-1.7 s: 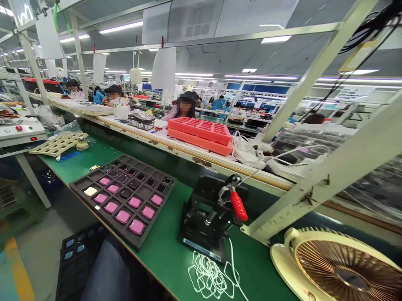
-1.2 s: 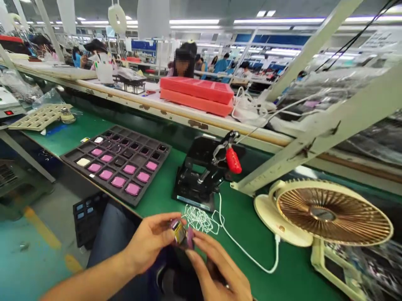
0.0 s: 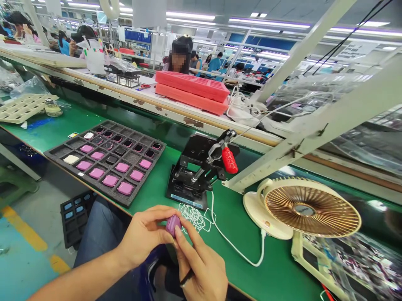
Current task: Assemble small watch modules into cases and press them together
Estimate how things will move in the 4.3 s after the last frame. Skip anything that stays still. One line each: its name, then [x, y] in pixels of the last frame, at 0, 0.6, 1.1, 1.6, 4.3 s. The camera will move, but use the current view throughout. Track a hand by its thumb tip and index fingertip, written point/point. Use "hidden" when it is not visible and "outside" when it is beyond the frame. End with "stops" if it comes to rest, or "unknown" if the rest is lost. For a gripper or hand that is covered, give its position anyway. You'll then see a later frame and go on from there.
purple watch case with module: [170, 224] [174, 227] [191, 237] [166, 228] hidden
purple watch back cover: [175, 225] [176, 225] [192, 236] [167, 226] hidden
black tweezers: [187, 277] [186, 258] [213, 259] [262, 226] [344, 74]
left hand: [174, 239]/[174, 212] [175, 221]/[174, 213] [175, 251]/[193, 242] [169, 227]/[179, 224] [194, 199]/[197, 184]
right hand: [180, 242]/[174, 227] [175, 234]/[176, 242] [189, 240]/[193, 256] [227, 203]/[224, 195] [308, 66]/[290, 77]

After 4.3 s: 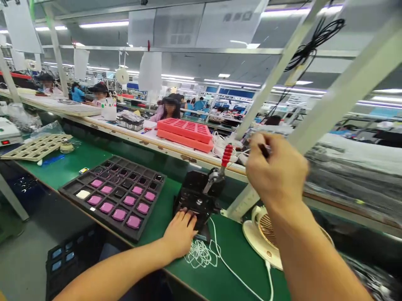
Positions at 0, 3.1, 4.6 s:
purple watch case with module: hidden [152, 222] [183, 253]
black tweezers: [264, 150] hidden outside
left hand: [198, 235]/[199, 219] [156, 218]/[153, 214] [185, 245]/[185, 240]

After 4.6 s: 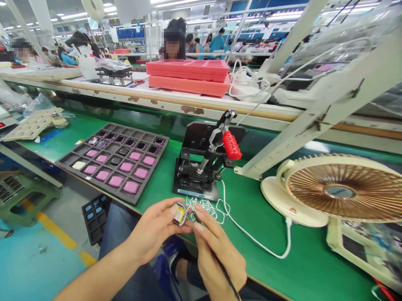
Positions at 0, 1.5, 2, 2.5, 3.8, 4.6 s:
black tweezers: [220, 263] hidden outside outside [214, 243] [209, 245]

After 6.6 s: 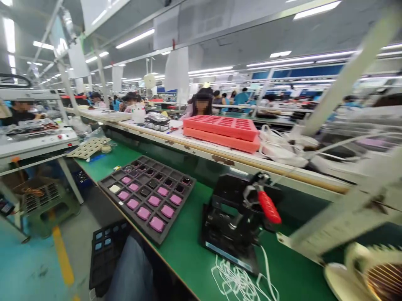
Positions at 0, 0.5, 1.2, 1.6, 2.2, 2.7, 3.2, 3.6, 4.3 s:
purple watch case with module: hidden [195, 299] [199, 297] [201, 296] [203, 295] [211, 296] outside [211, 295] [211, 252]
purple watch back cover: hidden outside [206, 299] [208, 299] [203, 292] [211, 293] outside [212, 293] [211, 249]
black tweezers: hidden outside outside outside outside outside outside [273, 277] [321, 196]

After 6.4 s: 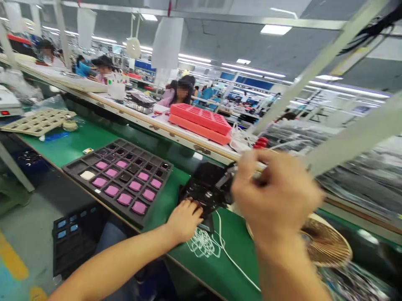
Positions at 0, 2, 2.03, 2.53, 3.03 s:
purple watch case with module: hidden [168, 217] [174, 227] [198, 259] [196, 259]
black tweezers: [259, 177] [225, 281] [226, 285] outside outside
red-handled press lever: [260, 145] [241, 190] stops
left hand: [203, 220]/[205, 210] [171, 210]/[170, 205] [178, 219]/[175, 213] [211, 262]/[205, 250] [207, 265]/[203, 253]
right hand: [242, 151]/[239, 151] [215, 277]/[210, 266] [213, 275]/[209, 266] [206, 281]/[205, 273] [203, 288]/[202, 278]

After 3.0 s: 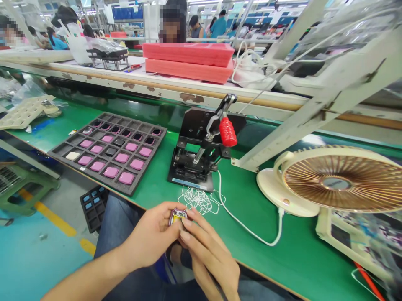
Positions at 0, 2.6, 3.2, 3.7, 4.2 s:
purple watch case with module: [178, 218] hidden hidden [202, 227] [188, 221]
black tweezers: [214, 280] outside outside outside [217, 272]
right hand: [187, 243]/[180, 236] outside outside [286, 269]/[279, 262] [197, 242]/[194, 237]

